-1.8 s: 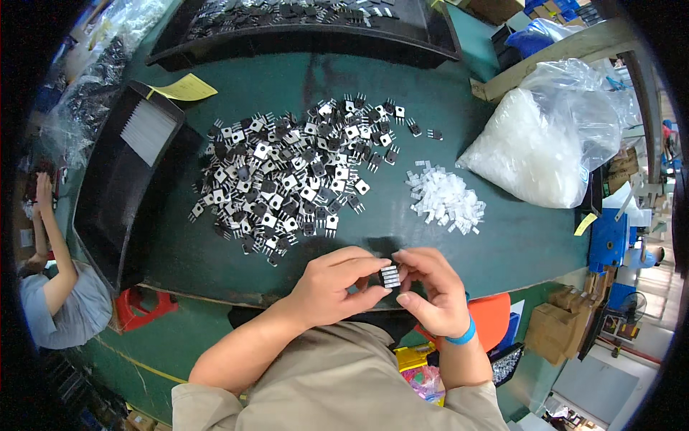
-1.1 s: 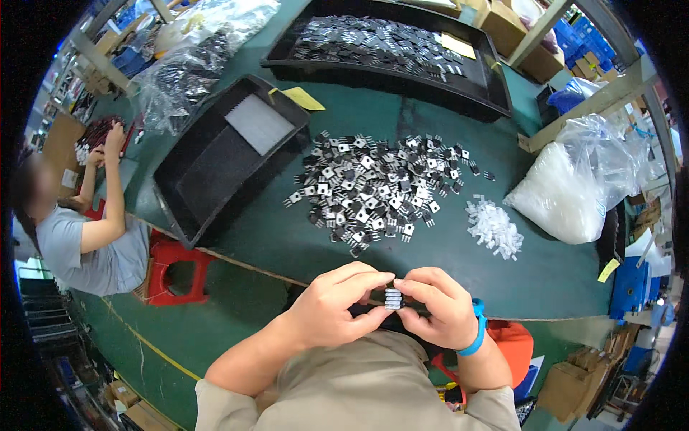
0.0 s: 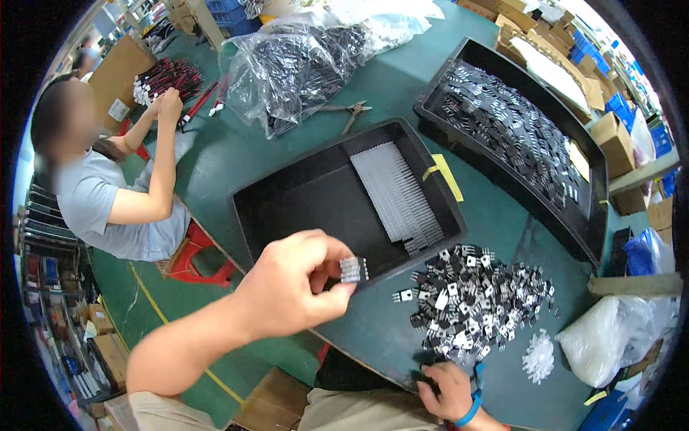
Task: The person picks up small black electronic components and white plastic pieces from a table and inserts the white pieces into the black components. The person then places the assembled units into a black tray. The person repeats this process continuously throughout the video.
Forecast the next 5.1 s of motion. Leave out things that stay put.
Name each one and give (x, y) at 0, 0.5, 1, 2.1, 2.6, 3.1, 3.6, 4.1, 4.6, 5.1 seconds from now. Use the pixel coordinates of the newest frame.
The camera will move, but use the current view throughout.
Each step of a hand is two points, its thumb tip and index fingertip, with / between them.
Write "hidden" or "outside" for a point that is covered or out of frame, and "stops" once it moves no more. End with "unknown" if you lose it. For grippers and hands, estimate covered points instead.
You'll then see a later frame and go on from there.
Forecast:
stack of black components with white sleeves: (352, 269) (382, 258) (394, 257) (402, 255) (404, 256) (406, 255) (399, 245) hidden hidden hidden
left hand: (345, 287)/(345, 270) (373, 276)/(377, 255) (382, 275)/(382, 256) (384, 266)/(365, 255) (384, 260)/(362, 249) (388, 258)/(366, 252) (347, 325)/(330, 301) (368, 319)/(352, 316) (384, 311)/(371, 302) (418, 345)/(422, 324)
right hand: (418, 386)/(422, 370) (426, 375)/(428, 376) (426, 377)/(429, 378) (428, 377)/(430, 377) (428, 376)/(431, 375) (427, 374)/(430, 373) (427, 378)/(428, 374) (426, 372)/(425, 367) (429, 361)/(433, 346) (435, 350)/(438, 340)

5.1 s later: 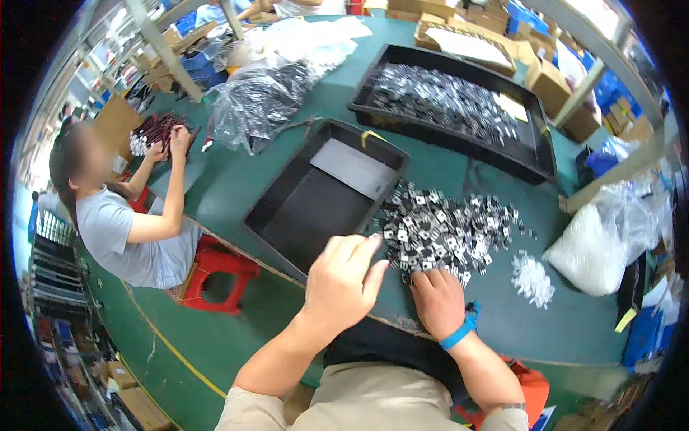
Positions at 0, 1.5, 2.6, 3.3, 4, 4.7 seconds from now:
stack of black electronic components: hidden (460, 277) (464, 302) (462, 303) (455, 296) (455, 294)
left hand: (382, 262)/(377, 239) (449, 276)/(457, 273) (460, 307)/(466, 293) (456, 304)/(457, 303) (453, 304)/(453, 297) (452, 300)/(453, 296)
right hand: (417, 290)/(415, 277) (473, 287)/(480, 282) (466, 307)/(465, 306) (464, 307)/(464, 305) (471, 298)/(472, 292) (480, 290)/(485, 281)

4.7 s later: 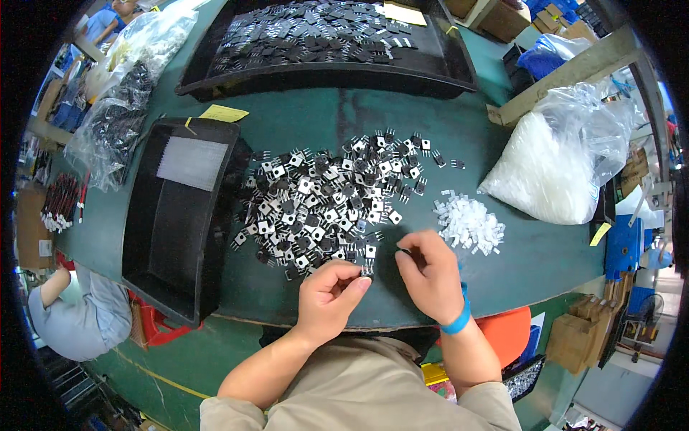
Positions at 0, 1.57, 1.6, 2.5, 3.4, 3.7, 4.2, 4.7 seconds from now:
stack of black electronic components: (366, 273) (379, 284) (380, 284) (351, 279) (374, 269) (378, 276) stops
left hand: (364, 281)/(363, 277) (374, 291)/(371, 283) (375, 291)/(371, 283) (350, 289)/(345, 279) (373, 281)/(370, 273) (375, 286)/(370, 278) (381, 293)/(373, 281) (377, 292)/(372, 278)
right hand: (400, 258)/(403, 246) (383, 289)/(384, 285) (383, 289)/(384, 286) (372, 271)/(371, 251) (389, 279)/(389, 264) (392, 281)/(390, 265) (389, 289)/(388, 282) (398, 278)/(398, 266)

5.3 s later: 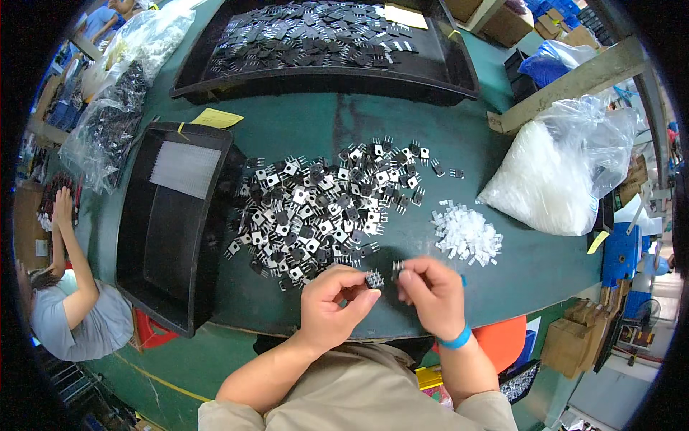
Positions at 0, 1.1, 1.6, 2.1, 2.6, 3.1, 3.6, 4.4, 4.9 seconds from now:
stack of black electronic components: (374, 280) (357, 294) (371, 286) (384, 293) (387, 296) (394, 290) (398, 294) (406, 308) (405, 310)
small black three-pin component: hidden (367, 253) (386, 298) hidden hidden hidden hidden hidden hidden
small white plastic sleeve: hidden hidden hidden hidden hidden (443, 247) (436, 266) (410, 299) (410, 299)
left hand: (373, 295)/(369, 280) (359, 309)/(350, 291) (370, 301)/(363, 285) (380, 305)/(374, 289) (388, 313)/(380, 294) (392, 304)/(390, 288) (394, 309)/(393, 289) (400, 323)/(402, 298) (401, 323)/(402, 298)
right hand: (401, 277)/(397, 273) (376, 260)/(375, 245) (384, 303)/(389, 268) (392, 301)/(391, 291) (395, 306)/(394, 298) (447, 255)/(448, 247) (439, 271)/(439, 264) (418, 303)/(418, 297) (431, 312)/(423, 300)

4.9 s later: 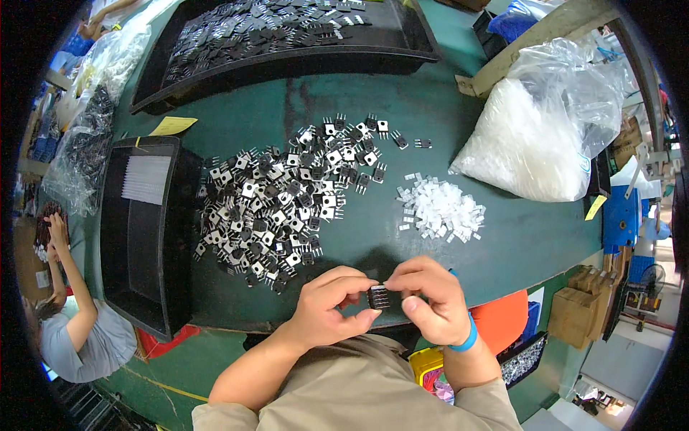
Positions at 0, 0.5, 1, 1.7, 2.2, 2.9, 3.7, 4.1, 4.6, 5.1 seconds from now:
small white plastic sleeve: (404, 227) (404, 227) (398, 257) (399, 285) (386, 294) (383, 294) hidden hidden hidden hidden
right hand: (403, 299)/(394, 286) (413, 244)/(412, 232) (401, 267)/(406, 255) (401, 289)/(407, 281) (397, 300)/(398, 292) (405, 306)/(392, 300) (436, 239)/(440, 236) (402, 293)/(401, 287) (413, 298)/(401, 293) (425, 245)/(433, 239)

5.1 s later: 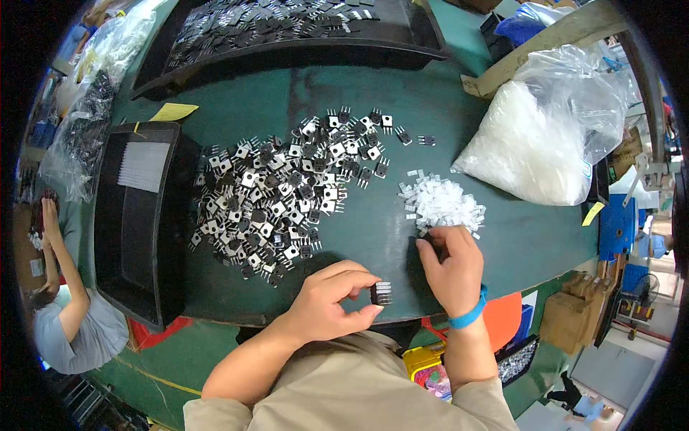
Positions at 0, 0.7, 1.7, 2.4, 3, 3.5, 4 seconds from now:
small white plastic sleeve: (421, 234) (394, 295) hidden hidden hidden hidden hidden
small white plastic sleeve: hidden hidden hidden (419, 235) (388, 298) hidden hidden
right hand: (425, 242)/(432, 237) (403, 297)/(407, 292) (408, 298)/(403, 290) (424, 242)/(427, 238) (403, 303)/(400, 294) (412, 307)/(412, 292) (401, 290)/(407, 281)

